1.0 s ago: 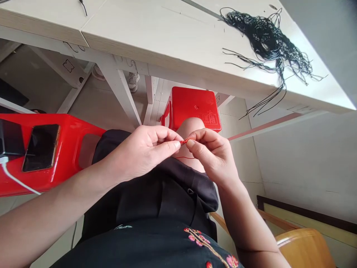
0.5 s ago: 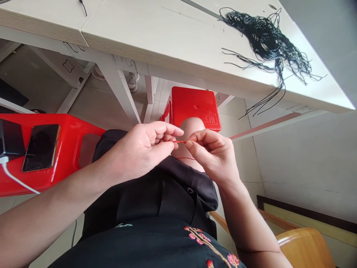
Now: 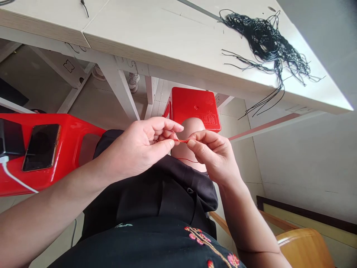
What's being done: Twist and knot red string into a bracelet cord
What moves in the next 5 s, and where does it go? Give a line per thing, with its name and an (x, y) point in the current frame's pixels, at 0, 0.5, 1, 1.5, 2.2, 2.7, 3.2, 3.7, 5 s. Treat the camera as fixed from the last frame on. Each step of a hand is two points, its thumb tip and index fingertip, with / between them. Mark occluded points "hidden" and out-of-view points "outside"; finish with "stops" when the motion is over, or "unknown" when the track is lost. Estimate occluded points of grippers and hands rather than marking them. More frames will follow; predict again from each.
red twisted string: (182, 141) (174, 135) (176, 134) (176, 135) (184, 142) (184, 139) (180, 141) (180, 143) (180, 140)
left hand: (176, 141)/(183, 133) (156, 127)/(161, 124) (161, 131)/(163, 127) (160, 134)/(165, 128) (188, 146)/(190, 140) (177, 143)/(179, 140) (174, 141)/(177, 147) (174, 146)/(177, 150) (181, 147)/(187, 141)
right hand: (187, 140)/(188, 148) (197, 136)/(197, 144) (195, 136)/(194, 143) (193, 138)/(191, 143) (187, 141)/(188, 147) (188, 139)/(189, 148) (182, 144)/(182, 150) (185, 143)/(182, 151) (181, 141)/(184, 148)

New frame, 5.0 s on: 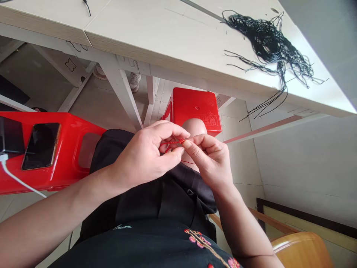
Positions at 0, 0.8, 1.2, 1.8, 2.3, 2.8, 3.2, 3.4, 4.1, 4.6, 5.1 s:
red twisted string: (181, 141) (183, 140) (183, 137) (188, 93) outside (165, 6) outside (168, 15) (177, 117) (175, 129) (172, 129)
left hand: (182, 148)/(188, 142) (174, 143)/(179, 142) (167, 136)/(174, 132) (171, 85)/(172, 89) (155, 7)/outside (150, 12)/outside (152, 14)/(153, 2) (169, 23)/(175, 14) (176, 123)/(174, 122) (173, 129)/(173, 135) (168, 130)/(164, 135)
right hand: (182, 143)/(185, 149) (189, 147)/(187, 142) (197, 140)/(198, 146) (207, 97)/(205, 107) (187, 15)/(195, 2) (181, 22)/(187, 8) (179, 9)/(183, 7) (172, 9)/(178, 27) (181, 111)/(183, 131) (180, 117)/(181, 137) (183, 123)/(177, 129)

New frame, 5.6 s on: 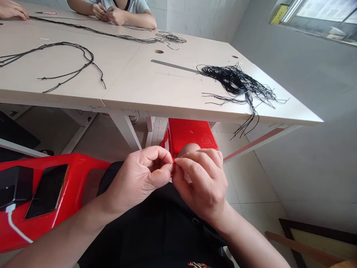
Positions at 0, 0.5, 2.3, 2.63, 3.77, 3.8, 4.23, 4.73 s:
red twisted string: (173, 164) (176, 166) (176, 166) (180, 159) (169, 165) (168, 165) (173, 163) (181, 164)
left hand: (174, 163)/(170, 170) (175, 165)/(171, 170) (176, 168)/(173, 173) (182, 163)/(180, 162) (173, 156)/(170, 157) (173, 156)/(169, 157) (174, 155)/(177, 161) (182, 168)/(179, 164)

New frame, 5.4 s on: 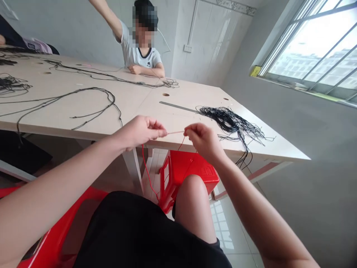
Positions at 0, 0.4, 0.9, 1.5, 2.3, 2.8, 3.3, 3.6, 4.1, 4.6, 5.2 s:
red twisted string: (175, 132) (166, 112) (166, 113) (166, 145) (177, 203) (183, 214) (183, 204) (183, 209) (179, 206) (183, 209) (189, 200)
left hand: (169, 135)/(165, 134) (164, 113)/(159, 109) (165, 116)/(160, 109) (167, 146)/(167, 147) (179, 206)/(180, 204) (176, 219)/(176, 228) (181, 211)/(181, 216) (179, 213)/(180, 217) (186, 189)/(183, 194) (187, 197)/(184, 202) (189, 205)/(189, 200)
right hand: (187, 132)/(183, 134) (169, 111)/(172, 111) (174, 115)/(173, 114) (166, 144)/(171, 141) (181, 201)/(182, 197) (188, 205)/(193, 206) (189, 206)/(189, 209) (191, 201)/(190, 200) (185, 203)/(183, 206) (188, 211)/(188, 217) (191, 207)/(189, 208)

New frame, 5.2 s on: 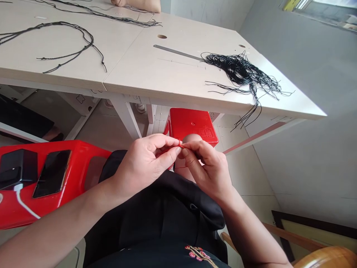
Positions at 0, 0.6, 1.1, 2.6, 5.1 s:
red twisted string: (182, 146) (180, 150) (180, 152) (171, 144) hidden
left hand: (181, 149)/(182, 146) (174, 151)/(182, 154) (173, 152)/(180, 156) (155, 142)/(158, 134) unknown
right hand: (184, 151)/(182, 153) (183, 153)/(183, 164) (183, 157)/(181, 159) (188, 148)/(185, 151) unknown

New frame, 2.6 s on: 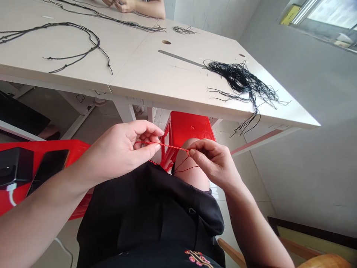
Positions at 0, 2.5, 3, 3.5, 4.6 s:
red twisted string: (174, 147) hidden hidden (185, 172) (185, 162)

